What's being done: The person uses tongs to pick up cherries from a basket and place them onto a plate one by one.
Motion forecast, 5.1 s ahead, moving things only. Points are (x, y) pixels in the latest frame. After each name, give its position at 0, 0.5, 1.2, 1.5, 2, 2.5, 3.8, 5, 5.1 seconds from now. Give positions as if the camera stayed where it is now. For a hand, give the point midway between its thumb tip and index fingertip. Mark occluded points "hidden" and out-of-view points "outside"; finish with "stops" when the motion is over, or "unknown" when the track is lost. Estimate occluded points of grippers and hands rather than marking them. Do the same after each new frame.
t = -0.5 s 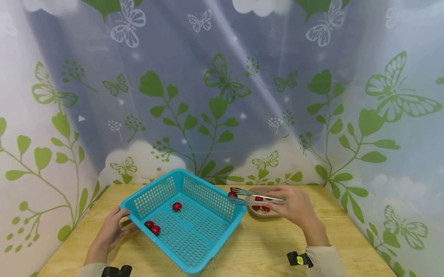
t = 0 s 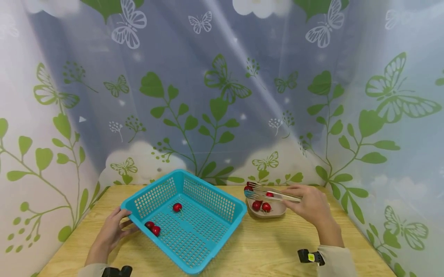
metal tongs: (273, 194) (282, 194) (289, 199) (291, 202) (292, 203) (290, 205) (278, 200) (212, 194) (206, 194)
red cherry: (248, 189) (258, 189) (271, 195) (274, 198) (274, 200) (270, 206) stops
right hand: (280, 193) (287, 194) (294, 199) (295, 202) (294, 204) (290, 204) (282, 198) (220, 188) (216, 188)

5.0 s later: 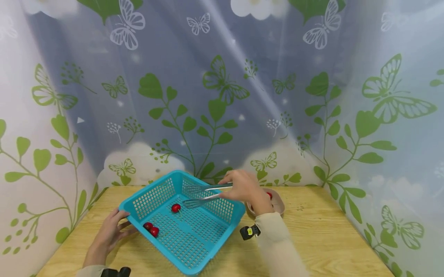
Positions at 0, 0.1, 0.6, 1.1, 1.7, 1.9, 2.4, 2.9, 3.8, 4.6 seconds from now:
metal tongs: (210, 195) (205, 195) (196, 197) (192, 199) (190, 200) (190, 201) (187, 197) (190, 196) (201, 194) (227, 198)
red cherry: (176, 208) (176, 208) (176, 208) (176, 208) (175, 208) (175, 208) (168, 206) (170, 203) (179, 199) (205, 204)
right hand: (219, 189) (215, 189) (203, 191) (199, 192) (196, 196) (196, 196) (193, 192) (197, 191) (209, 191) (236, 194)

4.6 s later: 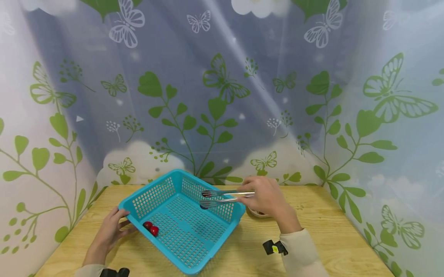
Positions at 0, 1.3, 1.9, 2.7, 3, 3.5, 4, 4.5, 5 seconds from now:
metal tongs: (228, 197) (219, 212) (224, 211) (226, 210) (230, 214) (224, 205) (238, 194) (258, 196) (267, 196)
red cherry: (205, 204) (206, 225) (222, 229) (222, 229) (223, 227) (214, 216) (218, 197) (234, 197) (242, 197)
right hand: (236, 193) (225, 204) (229, 203) (233, 201) (238, 197) (234, 198) (246, 190) (266, 194) (275, 195)

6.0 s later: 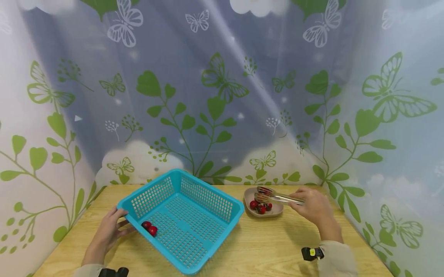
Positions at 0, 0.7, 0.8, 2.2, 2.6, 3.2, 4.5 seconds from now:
metal tongs: (281, 197) (280, 200) (280, 200) (280, 192) (270, 194) (248, 193) (228, 194)
red cherry: (262, 194) (265, 197) (265, 197) (266, 202) stops
right hand: (286, 197) (284, 200) (284, 200) (283, 191) (277, 193) (257, 192) (235, 190)

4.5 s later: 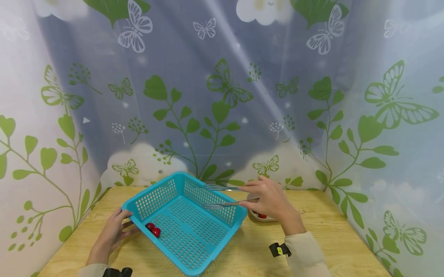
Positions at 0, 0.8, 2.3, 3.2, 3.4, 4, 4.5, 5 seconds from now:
metal tongs: (232, 196) (206, 196) (170, 216) (169, 216) (169, 215) (176, 208) (183, 205) (190, 202)
red cherry: (156, 232) (156, 232) (156, 232) (155, 229) (155, 229) (159, 218) (164, 215) (169, 211)
right hand: (238, 193) (211, 192) (179, 209) (178, 209) (178, 207) (186, 199) (194, 198) (200, 197)

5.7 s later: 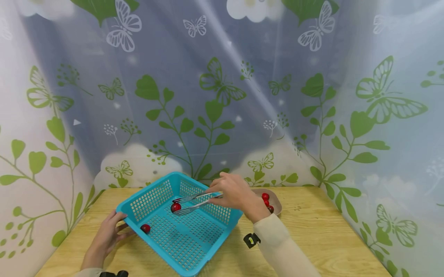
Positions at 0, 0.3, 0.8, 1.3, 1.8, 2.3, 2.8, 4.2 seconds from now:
metal tongs: (198, 202) (205, 201) (221, 201) (233, 202) (241, 202) (251, 196) (268, 192) (279, 202)
red cherry: (176, 208) (182, 206) (196, 205) (208, 203) (215, 200) (224, 194) (241, 187) (263, 201)
right hand: (208, 195) (214, 195) (229, 198) (240, 200) (248, 200) (258, 196) (274, 191) (284, 202)

